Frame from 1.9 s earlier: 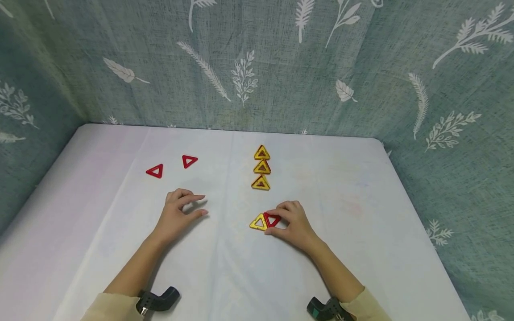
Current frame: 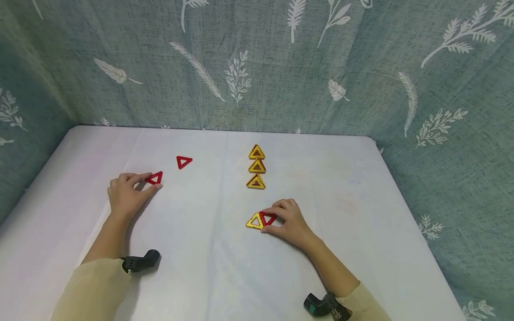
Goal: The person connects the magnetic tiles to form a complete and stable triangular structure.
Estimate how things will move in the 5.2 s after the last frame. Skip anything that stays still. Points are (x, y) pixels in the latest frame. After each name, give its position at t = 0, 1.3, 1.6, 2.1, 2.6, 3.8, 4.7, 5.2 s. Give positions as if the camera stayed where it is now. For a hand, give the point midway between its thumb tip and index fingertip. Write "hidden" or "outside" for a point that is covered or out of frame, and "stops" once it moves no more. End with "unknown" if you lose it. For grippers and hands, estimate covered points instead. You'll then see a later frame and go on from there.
red and yellow triangular magnetic tile: (155, 178) (193, 198) (206, 201) (224, 207) (235, 210) (245, 215) stops
left hand: (148, 181) (186, 201) (200, 204) (218, 210) (229, 212) (240, 216) (234, 209) (210, 194)

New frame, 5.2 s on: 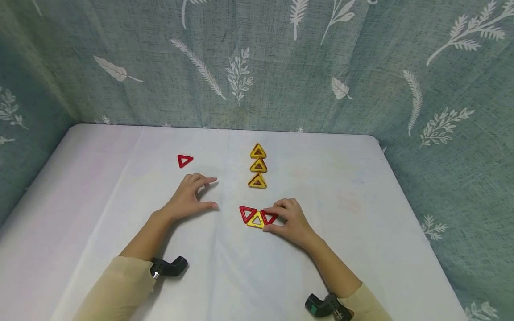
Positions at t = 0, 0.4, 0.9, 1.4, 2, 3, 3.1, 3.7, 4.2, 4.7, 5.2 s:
red and yellow triangular magnetic tile: (247, 213) (247, 213) (247, 213) (250, 212) (251, 210) stops
red and yellow triangular magnetic tile: (184, 160) (184, 160) (184, 161) (187, 165) (196, 176) (215, 200) (218, 203) (234, 222) (243, 224) (248, 224) (248, 229)
left hand: (212, 193) (191, 173) (177, 158) (180, 162) (190, 174) (210, 198) (213, 202) (231, 220) (239, 223) (240, 223) (240, 215)

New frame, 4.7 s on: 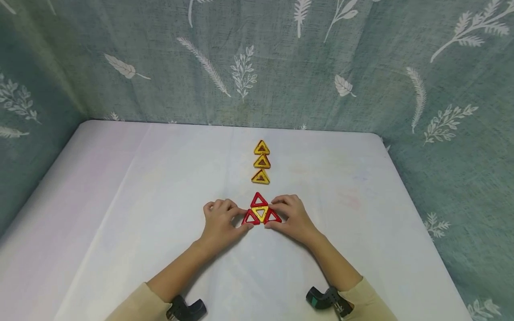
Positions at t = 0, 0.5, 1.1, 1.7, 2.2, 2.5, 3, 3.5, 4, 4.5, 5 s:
red and yellow triangular magnetic tile: (272, 217) (271, 217) (270, 214) (269, 212) (267, 210) (267, 210) (262, 210) (261, 210) (259, 211) (257, 210) (253, 210)
red and yellow triangular magnetic tile: (259, 201) (256, 203) (251, 205) (250, 205) (251, 204) (252, 205) (254, 209) (254, 210) (252, 211) (251, 212) (252, 216)
red and yellow triangular magnetic tile: (251, 218) (251, 223) (251, 227) (252, 226) (252, 225) (252, 226) (252, 225) (253, 225) (257, 225) (260, 223) (266, 215)
left hand: (243, 218) (243, 210) (242, 204) (239, 208) (240, 207) (242, 207) (244, 210) (245, 206) (247, 207) (245, 211) (244, 214)
right hand: (260, 217) (260, 218) (261, 215) (265, 215) (264, 215) (264, 214) (258, 214) (254, 213) (249, 222) (256, 223) (264, 216)

